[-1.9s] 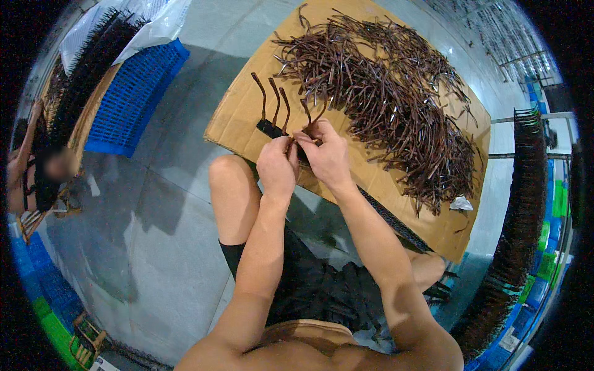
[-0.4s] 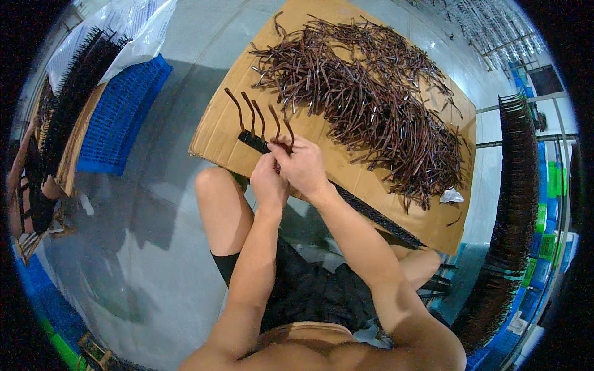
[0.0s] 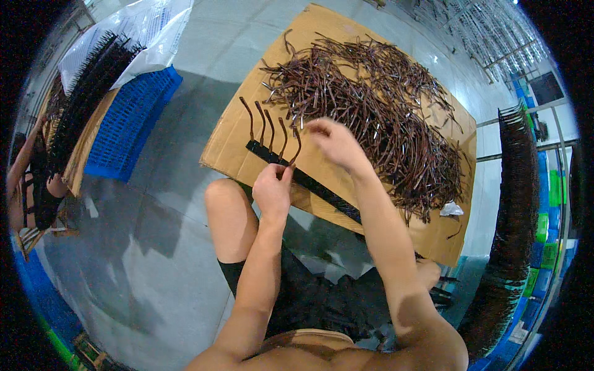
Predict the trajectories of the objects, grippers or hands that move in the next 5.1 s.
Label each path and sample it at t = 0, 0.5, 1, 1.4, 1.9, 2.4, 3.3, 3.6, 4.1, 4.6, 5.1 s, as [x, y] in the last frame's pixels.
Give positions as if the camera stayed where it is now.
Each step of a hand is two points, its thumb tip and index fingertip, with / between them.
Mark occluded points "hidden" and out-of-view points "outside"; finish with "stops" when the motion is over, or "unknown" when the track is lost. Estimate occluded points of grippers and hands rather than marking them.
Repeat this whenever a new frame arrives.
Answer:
long black toothed rack: [334, 200] [325, 194] [335, 192] [328, 192] [324, 193] [325, 193] [327, 198] [308, 184] [313, 187] stops
brown eyeglass temple arm: [299, 147] [305, 140] [310, 135] [314, 130] [294, 137] [291, 141] [286, 141] [259, 130] [265, 128] hidden hidden
brown eyeglass temple arm: hidden hidden [343, 149] [330, 148] [311, 147] [311, 159] [299, 150] [272, 136] [279, 138] [276, 133] [273, 134]
brown eyeglass temple arm: hidden hidden hidden hidden hidden hidden [317, 161] [283, 145] [291, 146] [289, 140] [285, 142]
brown eyeglass temple arm: hidden hidden hidden hidden hidden hidden hidden hidden [318, 122] [317, 150] [300, 149]
left hand: [293, 166]/[283, 168] [298, 174]/[293, 171] [308, 165]/[303, 162] [300, 165]/[294, 161] [294, 171]/[291, 167] [294, 173]/[291, 170] [302, 179]/[298, 173] [284, 164]/[278, 168] [294, 172]/[287, 166] [292, 169]/[288, 165] [293, 172]/[288, 171]
right hand: [309, 133]/[307, 125] [305, 102]/[317, 97] [333, 136]/[335, 136] [313, 142]/[323, 138] [305, 152]/[307, 148] [303, 165]/[304, 162] [302, 175]/[308, 167] [327, 131]/[319, 122] [329, 128]/[322, 121] [304, 159]/[304, 158] [296, 167]/[299, 165]

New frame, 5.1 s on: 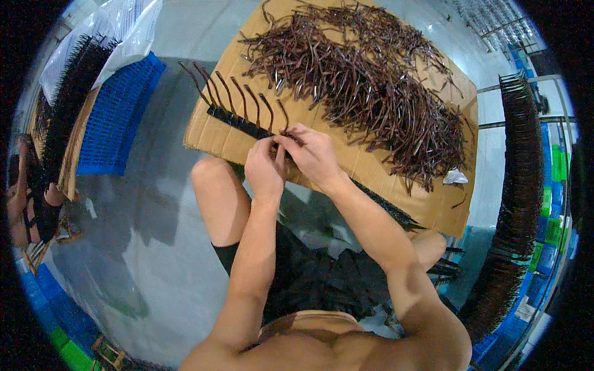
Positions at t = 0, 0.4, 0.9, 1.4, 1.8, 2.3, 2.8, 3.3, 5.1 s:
long black toothed rack: [304, 162] [304, 160] [298, 152] [301, 155] [299, 155] [304, 161] [300, 158] [300, 158] [295, 146]
brown eyeglass temple arm: [271, 113] [271, 112] [260, 107] [260, 105] hidden hidden hidden hidden hidden
brown eyeglass temple arm: [286, 118] [286, 116] [273, 113] [275, 111] hidden hidden hidden hidden hidden
brown eyeglass temple arm: hidden [314, 127] [283, 119] [284, 117] [277, 108] [290, 108] [291, 107] [288, 108] [274, 107]
brown eyeglass temple arm: hidden hidden hidden [330, 146] [332, 155] [311, 128] [314, 132] [302, 117] [292, 112]
left hand: [281, 144]/[277, 143] [290, 148]/[287, 144] [281, 146]/[277, 148] [295, 148]/[288, 143] [290, 140]/[284, 136] [293, 143]/[289, 139] [294, 144]/[290, 139] [291, 148]/[289, 140] [294, 143]/[290, 141]
right hand: [283, 138]/[287, 136] [293, 134]/[299, 133] [327, 135]/[327, 125] [333, 138]/[339, 139] [327, 149]/[335, 149] [305, 134]/[306, 131] [301, 138]/[305, 136] [295, 139]/[300, 135] [305, 132]/[308, 128]

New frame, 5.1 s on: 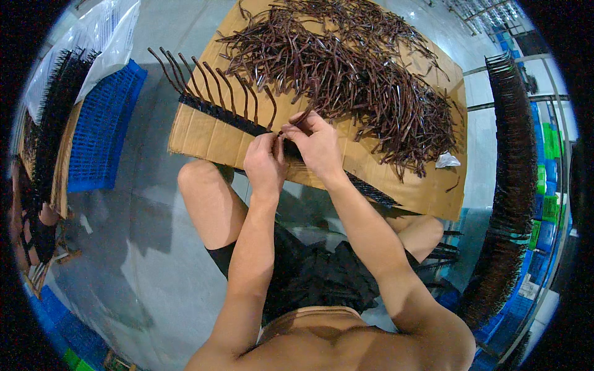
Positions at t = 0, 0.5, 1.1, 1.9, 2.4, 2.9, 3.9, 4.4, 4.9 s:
long black toothed rack: [280, 141] [282, 141] [282, 143] [276, 141] [273, 142] [271, 138] [269, 137] [255, 131] [249, 129]
brown eyeglass temple arm: [275, 107] [272, 106] [269, 108] [258, 109] hidden hidden hidden hidden hidden
brown eyeglass temple arm: [303, 117] [286, 110] [281, 113] [274, 117] [252, 102] [257, 101] hidden hidden hidden
brown eyeglass temple arm: hidden hidden hidden [353, 106] [327, 136] [292, 113] [273, 115] [275, 113] [263, 107]
brown eyeglass temple arm: hidden hidden hidden hidden hidden hidden hidden [301, 97] [322, 128]
right hand: [290, 126]/[292, 122] [285, 133]/[286, 128] [294, 134]/[297, 134] [362, 95]/[350, 107] [329, 113]/[328, 122] [287, 126]/[289, 122] [281, 138]/[284, 130] [308, 107]/[313, 105] [321, 140]/[329, 129]

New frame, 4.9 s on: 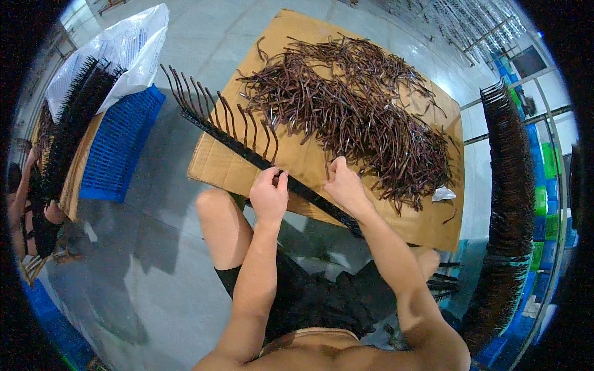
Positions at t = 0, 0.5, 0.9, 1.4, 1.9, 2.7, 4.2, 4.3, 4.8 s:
long black toothed rack: [263, 164] [260, 163] [263, 165] [263, 164] [260, 163] [262, 163] [260, 164] [252, 159] [251, 160]
brown eyeglass temple arm: [328, 167] [316, 173] [305, 153] [289, 149] [292, 150] [287, 146] [278, 152] [268, 144] hidden
brown eyeglass temple arm: hidden hidden hidden hidden hidden [308, 160] [295, 160] [284, 154] [269, 146]
brown eyeglass temple arm: hidden hidden hidden hidden hidden hidden hidden [306, 129] [297, 149]
right hand: [326, 178]/[334, 169] [310, 176]/[317, 173] [290, 165]/[292, 162] [301, 125]/[306, 126] [298, 123]/[307, 125] [296, 166]/[300, 164] [304, 161]/[302, 160] [305, 133]/[306, 137] [291, 158]/[296, 162]

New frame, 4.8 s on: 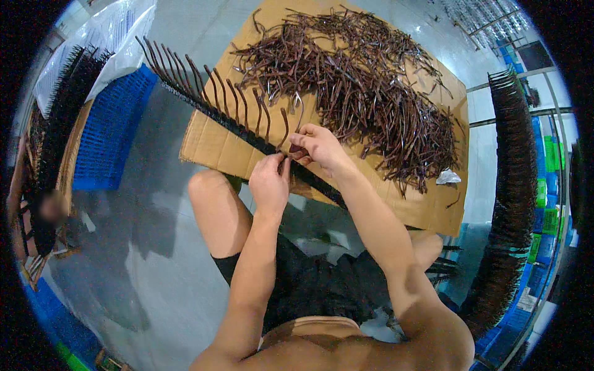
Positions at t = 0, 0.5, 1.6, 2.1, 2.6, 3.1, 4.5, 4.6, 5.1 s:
long black toothed rack: [250, 137] [253, 137] [249, 132] [244, 132] [244, 130] [243, 128] stops
brown eyeglass temple arm: [299, 125] [303, 143] [289, 130] [286, 129] [285, 130] [289, 131] hidden hidden hidden
brown eyeglass temple arm: hidden hidden [309, 125] [313, 139] [313, 146] [318, 145] [288, 132] stops
brown eyeglass temple arm: hidden hidden hidden hidden hidden hidden [327, 134] [321, 137] [317, 143]
right hand: [293, 134]/[297, 139] [293, 155]/[298, 150] [316, 133]/[318, 127] [302, 147]/[304, 144] [301, 153]/[304, 150] [303, 154]/[304, 151] [334, 145]/[336, 141] [329, 150]/[333, 142] [302, 149]/[306, 146]

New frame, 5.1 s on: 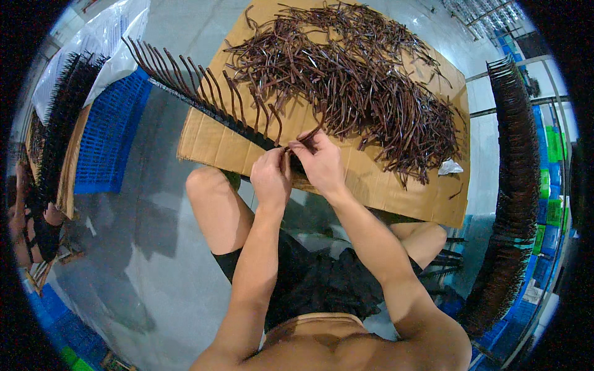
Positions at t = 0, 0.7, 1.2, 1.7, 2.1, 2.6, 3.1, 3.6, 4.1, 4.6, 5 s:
long black toothed rack: [232, 123] [234, 124] [235, 127] [236, 123] [232, 123] [229, 123] [229, 120] [230, 115] [225, 112] [227, 117] [235, 126]
brown eyeglass temple arm: [311, 135] [288, 129] hidden hidden hidden hidden hidden hidden hidden hidden hidden
brown eyeglass temple arm: hidden [318, 142] [294, 137] [286, 130] [288, 129] [280, 131] [286, 129] hidden hidden hidden hidden
brown eyeglass temple arm: hidden hidden hidden [368, 131] [321, 143] [315, 140] [301, 132] [299, 128] [303, 135] [300, 133] hidden
left hand: [287, 152]/[283, 150] [295, 160]/[291, 155] [289, 161]/[286, 159] [295, 159]/[288, 154] [294, 159]/[290, 156] [290, 161]/[287, 157] [293, 160]/[291, 158] [301, 164]/[298, 155] [304, 156]/[301, 152] [309, 161]/[306, 159] [306, 165]/[300, 162]
right hand: [295, 142]/[299, 139] [304, 149]/[308, 145] [292, 155]/[297, 145] [365, 127]/[366, 141] [312, 148]/[315, 148] [295, 153]/[302, 152] [293, 152]/[298, 148] [309, 149]/[312, 147] [307, 149]/[309, 141] [368, 122]/[371, 132] [356, 150]/[355, 158]

